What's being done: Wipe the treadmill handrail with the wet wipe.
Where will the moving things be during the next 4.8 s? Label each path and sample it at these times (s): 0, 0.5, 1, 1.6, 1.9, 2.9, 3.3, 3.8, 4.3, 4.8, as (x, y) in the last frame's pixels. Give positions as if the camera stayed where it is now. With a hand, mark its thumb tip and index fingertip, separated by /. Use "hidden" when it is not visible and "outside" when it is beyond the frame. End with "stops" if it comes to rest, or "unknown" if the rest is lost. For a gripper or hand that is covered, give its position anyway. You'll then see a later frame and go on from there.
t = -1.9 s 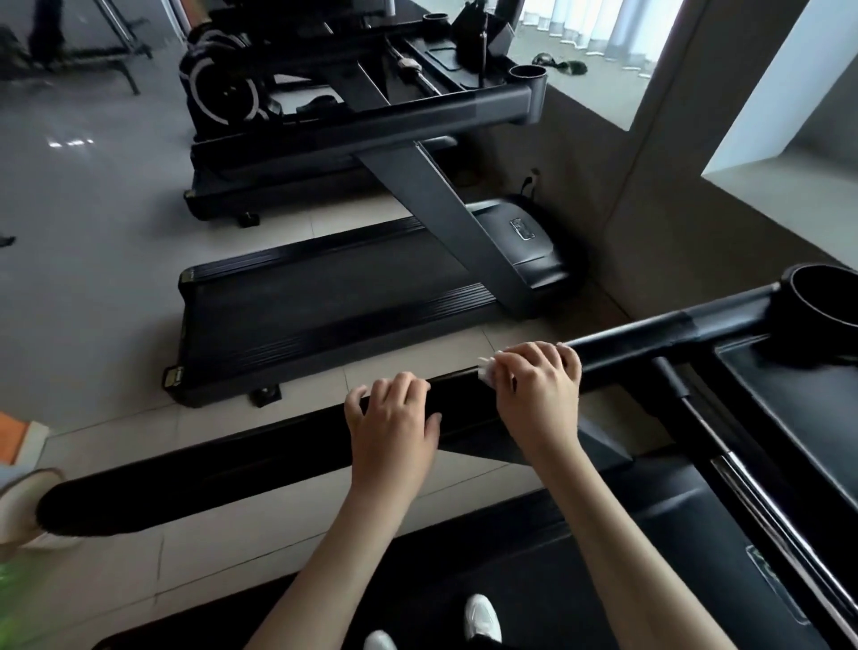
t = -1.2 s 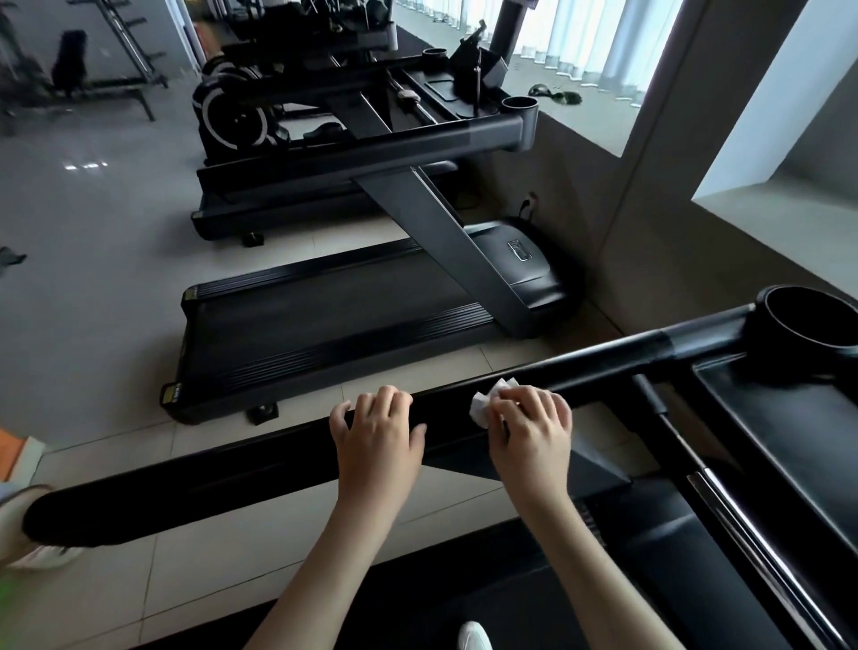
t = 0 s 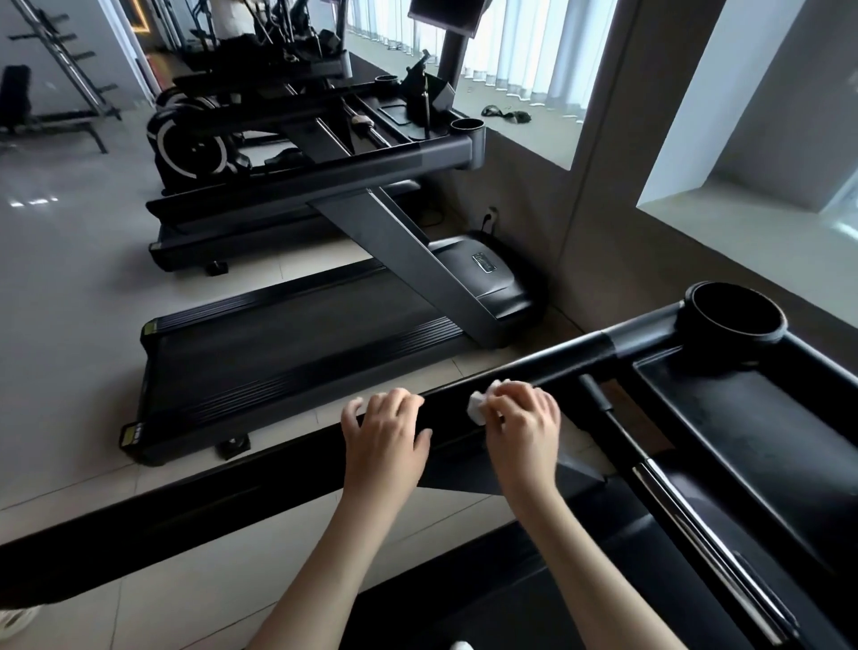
white wet wipe: (480, 405) (492, 375) (502, 396) (515, 365) (527, 367) (555, 349) (566, 366) (573, 360) (551, 359) (590, 352)
left hand: (422, 439)/(418, 408) (424, 438)/(419, 410) (421, 439)/(418, 412) (427, 432)/(415, 412) (428, 433)/(416, 412) (485, 414)/(478, 387) (483, 412)/(476, 385) (482, 415)/(477, 387) (486, 401)/(477, 381) (529, 384)/(522, 358)
right hand: (493, 404)/(492, 404) (504, 366)/(504, 381) (510, 408)/(511, 404) (523, 365)/(520, 367) (540, 362)/(535, 366) (566, 345)/(565, 354) (575, 379)/(571, 377) (575, 371)/(576, 367) (557, 351)/(555, 359) (594, 360)/(597, 358)

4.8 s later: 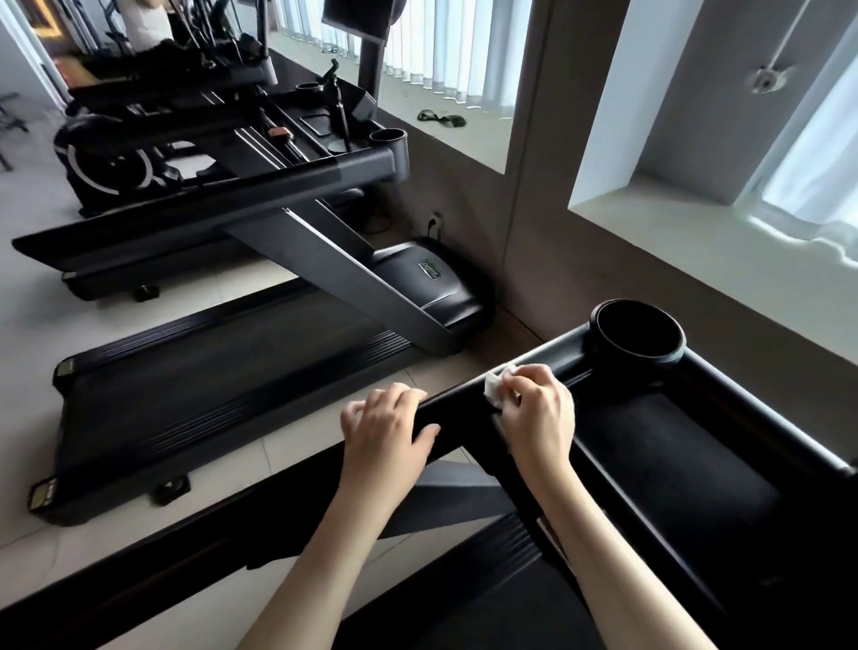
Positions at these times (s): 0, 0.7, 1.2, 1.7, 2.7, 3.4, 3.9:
white wet wipe: (496, 387) (488, 372) (519, 372) (506, 378) (534, 370) (569, 363) (550, 363)
left hand: (430, 430)/(420, 403) (435, 437)/(432, 408) (437, 429)/(433, 400) (445, 441)/(431, 418) (467, 407)/(461, 378) stops
right hand: (500, 395)/(502, 393) (497, 371)/(492, 380) (530, 362)/(528, 380) (502, 378)/(508, 382) (532, 367)/(540, 381) (573, 365)/(573, 369) (548, 360)/(555, 373)

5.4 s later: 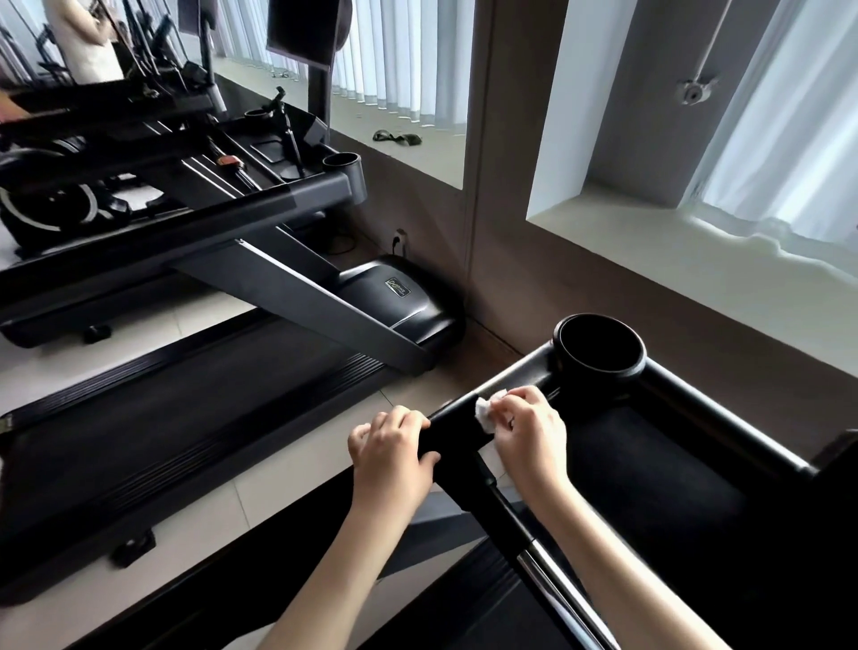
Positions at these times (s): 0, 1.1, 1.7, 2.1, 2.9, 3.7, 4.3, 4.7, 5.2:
white wet wipe: (488, 410) (461, 411) (439, 418) (455, 439) (399, 455) (424, 450) (409, 478) (401, 493) (416, 493)
left hand: (438, 441)/(429, 412) (403, 484)/(395, 450) (384, 471)/(374, 443) (383, 479)/(371, 454) (340, 507)/(332, 483) (332, 512)/(326, 489) stops
right hand: (486, 409)/(490, 418) (466, 408)/(465, 410) (441, 411)/(443, 421) (460, 444)/(462, 451) (396, 441)/(400, 449) (428, 456)/(422, 456) (409, 480)/(409, 474) (408, 493)/(405, 487) (423, 490)/(424, 487)

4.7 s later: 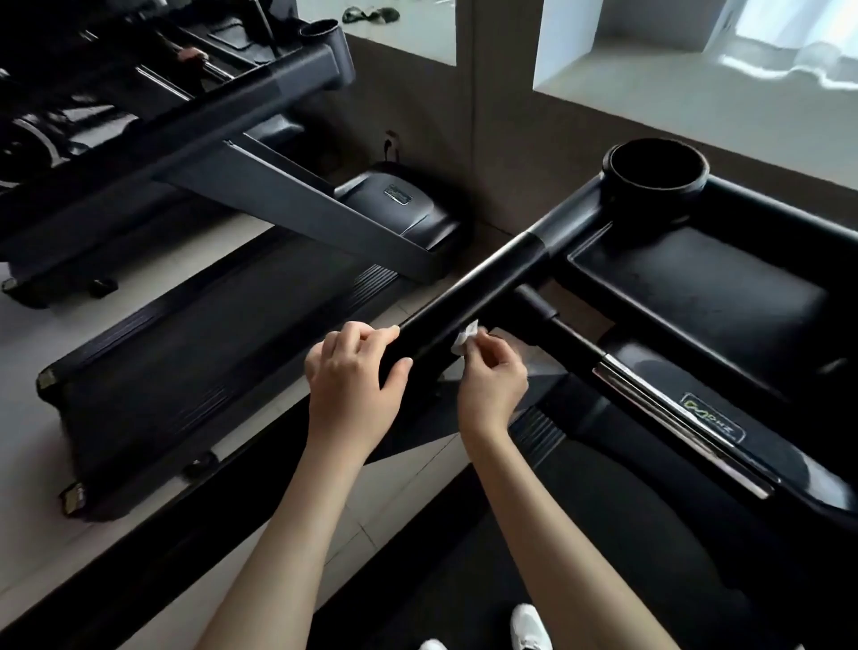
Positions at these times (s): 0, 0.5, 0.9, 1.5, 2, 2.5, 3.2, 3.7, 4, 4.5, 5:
white wet wipe: (465, 338) (477, 340) (476, 335) (454, 338) (461, 334) (424, 377) (415, 349) (383, 382) (386, 382) (419, 387) (405, 385)
left hand: (403, 361)/(393, 336) (405, 358)/(394, 337) (405, 360)/(394, 338) (389, 373)/(385, 342) (377, 380)/(375, 346) (370, 381)/(368, 356) (358, 392)/(363, 361) (337, 405)/(333, 385) (333, 406)/(332, 385) stops
right hand: (472, 337)/(469, 332) (484, 337)/(484, 334) (481, 335)/(484, 330) (455, 342)/(456, 331) (463, 336)/(461, 336) (430, 381)/(430, 381) (423, 346)/(420, 336) (391, 380)/(387, 376) (394, 379)/(394, 376) (421, 388)/(422, 384) (410, 388)/(407, 382)

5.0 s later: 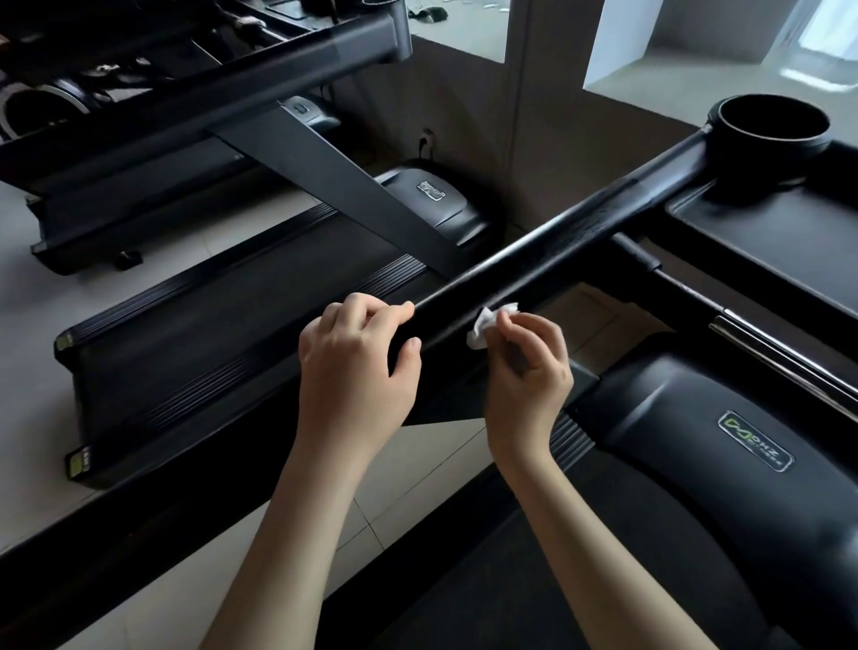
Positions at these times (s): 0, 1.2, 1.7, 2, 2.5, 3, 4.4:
white wet wipe: (487, 326) (445, 348) (434, 377) (428, 358) (418, 352) (388, 390) (388, 379)
left hand: (411, 336)/(407, 312) (361, 375)/(347, 349) (356, 379)/(349, 350) (353, 383)/(350, 349) (312, 406)/(297, 381) (307, 407)/(297, 381) (250, 442)/(245, 414)
right hand: (491, 330)/(490, 322) (453, 350)/(450, 352) (439, 382)/(438, 377) (434, 365)/(433, 357) (426, 355)/(421, 344) (397, 397)/(395, 400) (400, 381)/(392, 383)

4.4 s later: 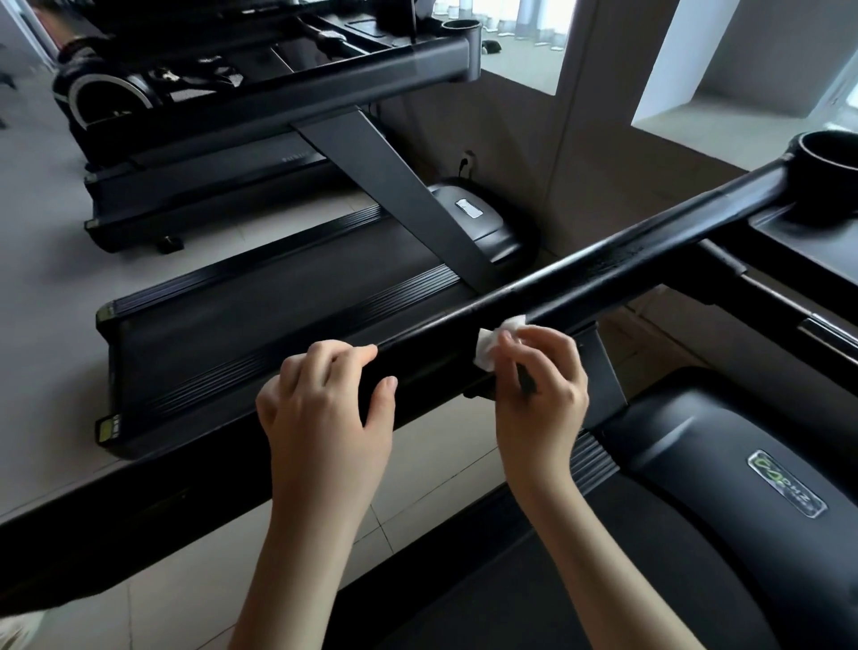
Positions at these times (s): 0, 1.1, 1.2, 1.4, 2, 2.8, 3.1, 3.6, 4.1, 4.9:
white wet wipe: (495, 343) (437, 382) (465, 363) (424, 375) (418, 394) (423, 407) (409, 394) (409, 378) (362, 418) (378, 410)
left hand: (386, 377)/(372, 356) (375, 386)/(371, 349) (373, 387)/(373, 350) (364, 396)/(372, 351) (338, 404)/(332, 375) (334, 407)/(336, 373) (328, 413)/(335, 372) (286, 433)/(278, 401) (287, 434)/(278, 401) (275, 434)/(278, 399)
right hand: (506, 346)/(499, 348) (443, 385)/(444, 376) (467, 369)/(468, 355) (435, 380)/(427, 364) (426, 395)/(423, 395) (427, 407)/(432, 405) (414, 396)/(414, 385) (417, 382)/(412, 366) (375, 418)/(366, 414) (383, 410)/(378, 399)

